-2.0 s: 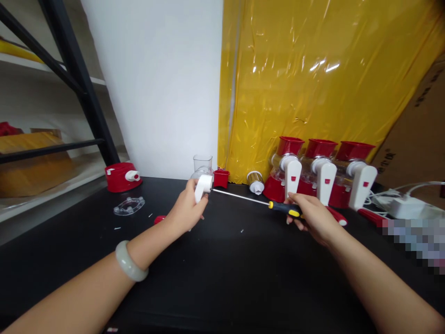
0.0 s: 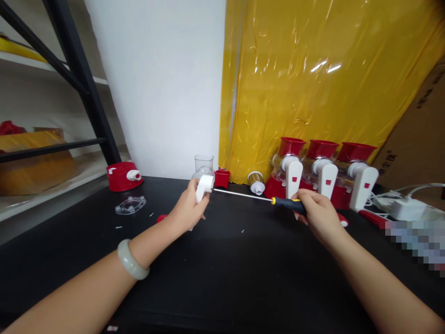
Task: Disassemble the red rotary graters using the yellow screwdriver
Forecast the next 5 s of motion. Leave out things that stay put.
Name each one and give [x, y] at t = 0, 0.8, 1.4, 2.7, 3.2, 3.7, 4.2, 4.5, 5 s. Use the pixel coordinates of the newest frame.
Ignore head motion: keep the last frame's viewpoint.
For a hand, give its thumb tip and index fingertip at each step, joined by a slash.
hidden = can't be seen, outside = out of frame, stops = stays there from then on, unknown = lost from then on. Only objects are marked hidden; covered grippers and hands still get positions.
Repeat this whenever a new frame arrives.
white crank handle with red grip: [196, 203] [196, 215] [197, 203] [196, 212] stops
left hand: [210, 197]/[205, 190] [213, 208]/[208, 201] [210, 197]/[205, 189] [210, 205]/[207, 197] stops
right hand: [294, 192]/[293, 206] [296, 198]/[294, 206] [287, 193]/[290, 211] [290, 198]/[293, 208] [290, 199]/[293, 208] [288, 199]/[291, 205] [298, 186]/[287, 199] [292, 190]/[289, 203] [290, 193]/[290, 205]

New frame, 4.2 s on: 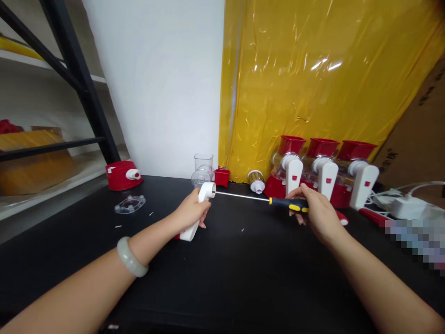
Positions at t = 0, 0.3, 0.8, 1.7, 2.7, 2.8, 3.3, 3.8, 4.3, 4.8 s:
right hand: [298, 184]/[287, 198] [292, 189]/[289, 201] [290, 192]/[290, 203] [292, 195]/[293, 204] [292, 196]/[293, 201] [292, 196]/[293, 201] [291, 196]/[293, 197] [289, 196]/[293, 195] [290, 195]/[294, 192] [291, 196]/[297, 188]

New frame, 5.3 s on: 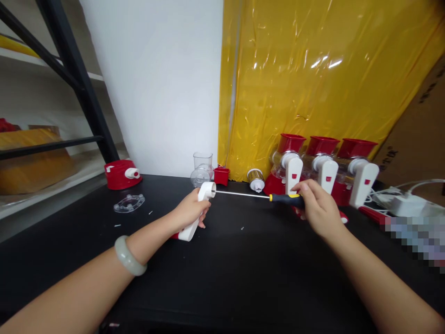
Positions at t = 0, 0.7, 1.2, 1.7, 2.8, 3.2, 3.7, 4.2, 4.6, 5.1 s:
right hand: [300, 187]/[294, 193] [290, 192]/[293, 195] [291, 191]/[294, 187] [302, 186]/[296, 184] [289, 190]/[295, 184] [292, 193]/[296, 184] [291, 188]/[292, 191] [288, 193]/[290, 188] [288, 195]/[293, 186] unknown

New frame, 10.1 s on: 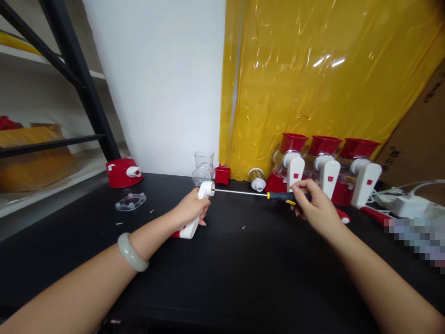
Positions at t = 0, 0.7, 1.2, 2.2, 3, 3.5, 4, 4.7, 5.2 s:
left hand: [211, 204]/[207, 197] [210, 202]/[207, 196] [211, 203]/[206, 196] [212, 194]/[206, 190] stops
right hand: [291, 188]/[293, 191] [290, 190]/[295, 184] [298, 186]/[293, 183] [303, 185]/[297, 183] [300, 187]/[299, 183] [297, 186]/[298, 185] [307, 183]/[298, 185] [294, 188]/[296, 187] [295, 189]/[296, 186]

